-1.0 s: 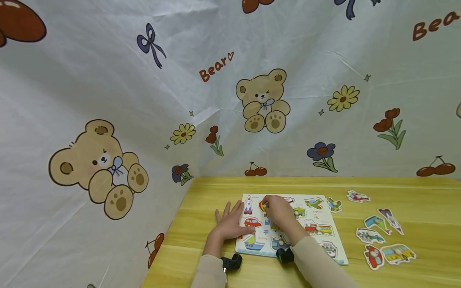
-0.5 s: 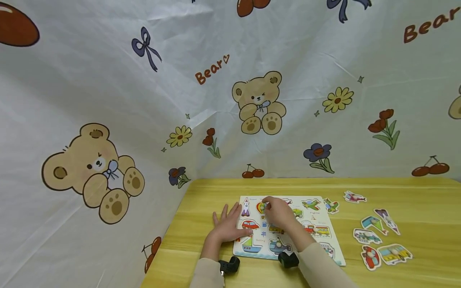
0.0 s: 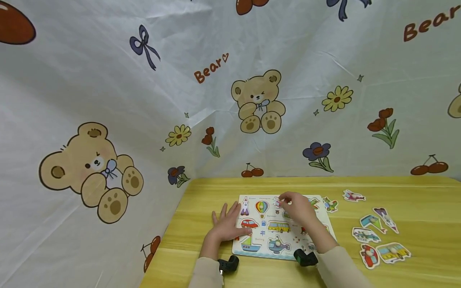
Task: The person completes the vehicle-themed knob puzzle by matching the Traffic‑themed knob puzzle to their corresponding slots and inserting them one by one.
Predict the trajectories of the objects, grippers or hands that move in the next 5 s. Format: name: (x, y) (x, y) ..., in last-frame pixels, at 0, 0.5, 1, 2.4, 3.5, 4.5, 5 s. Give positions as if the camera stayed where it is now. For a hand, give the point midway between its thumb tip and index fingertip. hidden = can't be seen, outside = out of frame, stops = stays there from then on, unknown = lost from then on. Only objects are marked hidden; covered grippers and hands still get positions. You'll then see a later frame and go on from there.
green airplane puzzle piece: (330, 205) (330, 205) hidden (329, 206) (331, 206) (315, 205) (312, 203)
right hand: (284, 202) (305, 200) (324, 198) (334, 204) (338, 206) (325, 205) (320, 203)

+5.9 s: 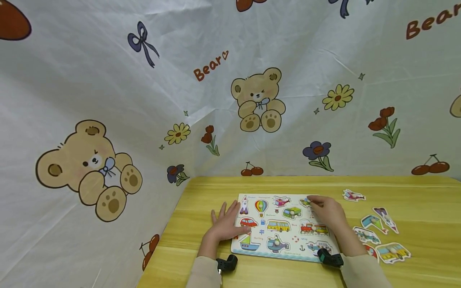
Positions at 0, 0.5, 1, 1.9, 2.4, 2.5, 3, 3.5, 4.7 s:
right hand: (314, 202) (311, 203) (313, 202) (313, 202) (312, 202) (312, 202) (312, 204) (312, 204) (341, 191)

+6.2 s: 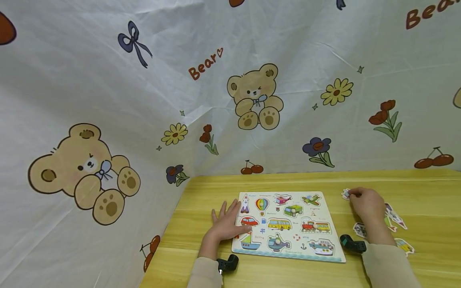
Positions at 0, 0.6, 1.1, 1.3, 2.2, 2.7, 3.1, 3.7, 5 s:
pink helicopter puzzle piece: (347, 194) (347, 195) (346, 196) (343, 194) (323, 191) (304, 195) (296, 198) (287, 199) (281, 200)
right hand: (356, 194) (356, 196) (355, 196) (351, 195) (329, 192) (309, 197) (302, 198) (294, 200) (284, 199)

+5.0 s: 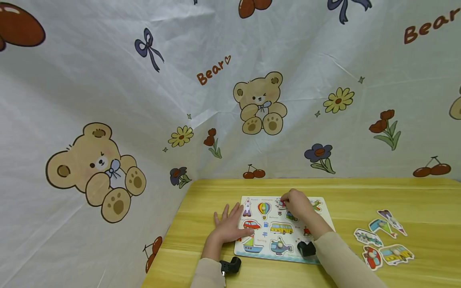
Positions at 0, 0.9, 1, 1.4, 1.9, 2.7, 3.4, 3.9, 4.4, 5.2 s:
right hand: (286, 203) (285, 203) (285, 203) (284, 204) (284, 204) (284, 205) (285, 207) (304, 208) (335, 214) (357, 228)

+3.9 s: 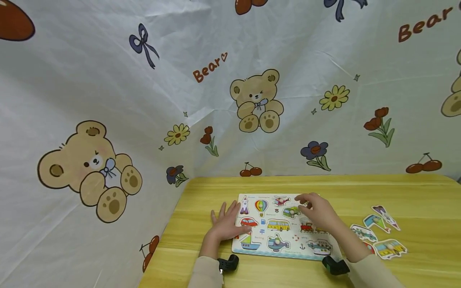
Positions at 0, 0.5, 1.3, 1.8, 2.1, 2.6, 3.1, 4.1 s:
white ship puzzle piece: (364, 233) (364, 233) (364, 233) (364, 233) (358, 232) (358, 233) (359, 233) (355, 228)
right hand: (301, 205) (331, 210) (352, 224) (362, 227) (362, 231) (364, 231) (365, 231) (360, 227)

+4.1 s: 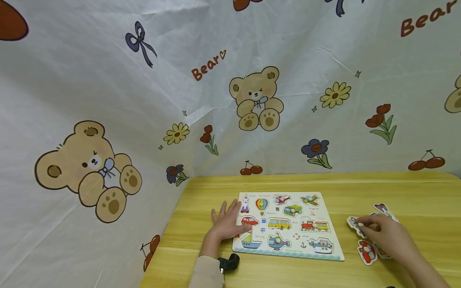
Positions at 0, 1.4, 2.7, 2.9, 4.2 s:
white ship puzzle piece: (357, 226) (322, 245) (318, 245) stops
right hand: (361, 225) (328, 243) (323, 249) stops

